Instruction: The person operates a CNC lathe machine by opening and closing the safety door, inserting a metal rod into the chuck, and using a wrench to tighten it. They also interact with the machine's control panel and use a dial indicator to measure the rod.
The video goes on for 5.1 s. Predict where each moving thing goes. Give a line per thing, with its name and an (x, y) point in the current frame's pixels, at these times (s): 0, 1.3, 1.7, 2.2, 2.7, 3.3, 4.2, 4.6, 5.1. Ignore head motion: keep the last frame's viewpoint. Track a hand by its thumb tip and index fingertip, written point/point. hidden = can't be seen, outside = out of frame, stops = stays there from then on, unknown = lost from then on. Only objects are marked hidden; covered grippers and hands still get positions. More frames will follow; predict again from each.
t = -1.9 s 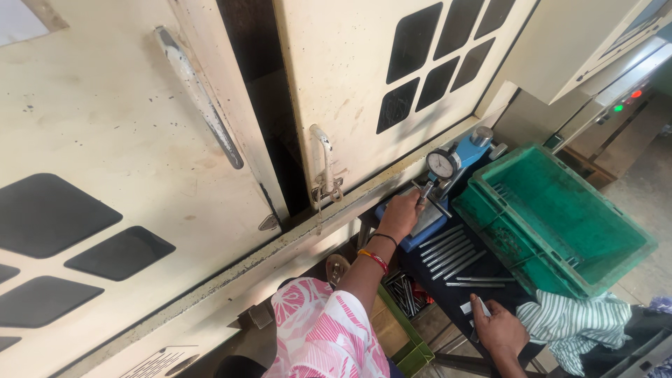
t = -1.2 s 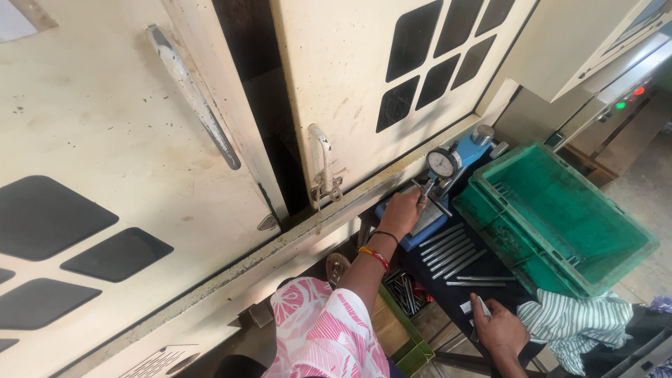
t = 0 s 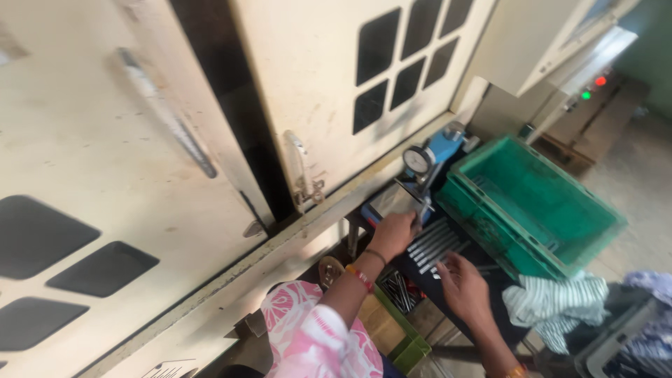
shiny metal rod: (471, 270) (471, 270) (471, 270) (471, 270) (471, 270) (471, 270) (471, 267) (481, 258) (364, 178)
left hand: (421, 227)/(414, 221) (186, 144)/(191, 158) (190, 145)/(188, 162) (191, 146)/(186, 164) (190, 144)/(189, 165) (210, 130)/(207, 152) (242, 108)/(236, 131) (249, 108)/(241, 130) (245, 102)/(239, 125)
right hand: (440, 267)/(450, 257) (480, 201)/(480, 194) (478, 206)/(484, 186) (479, 196)/(479, 173) (473, 195)/(471, 174) (484, 171)/(488, 161) (490, 267)/(475, 257) (491, 256)/(485, 248) (382, 158)/(377, 144)

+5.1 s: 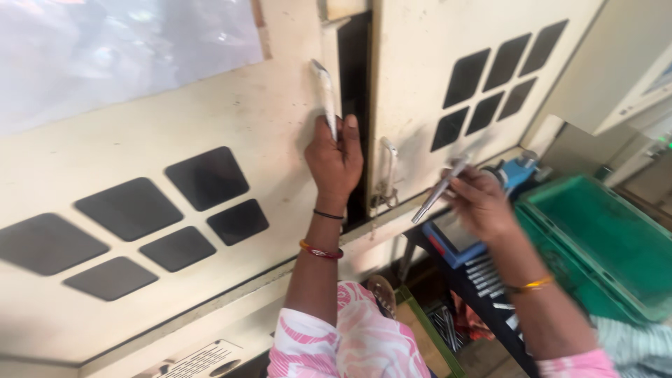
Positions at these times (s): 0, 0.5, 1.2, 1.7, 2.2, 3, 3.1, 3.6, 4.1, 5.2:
cream sliding door with small handle and latch: (439, 113) (435, 114) (433, 118) (427, 118) (431, 121) stops
shiny metal rod: (441, 189) (393, 134) (400, 144) (391, 147) stops
left hand: (352, 117)/(341, 135) (350, 120)/(340, 131) (362, 121)/(349, 133) (377, 111)/(365, 123) (375, 113)/(362, 121) (374, 118)/(359, 120) stops
right hand: (453, 180)/(449, 167) (379, 131)/(394, 136) (381, 140)/(391, 151) (370, 140)/(365, 139) (362, 148)/(363, 140) (363, 150)/(362, 144) stops

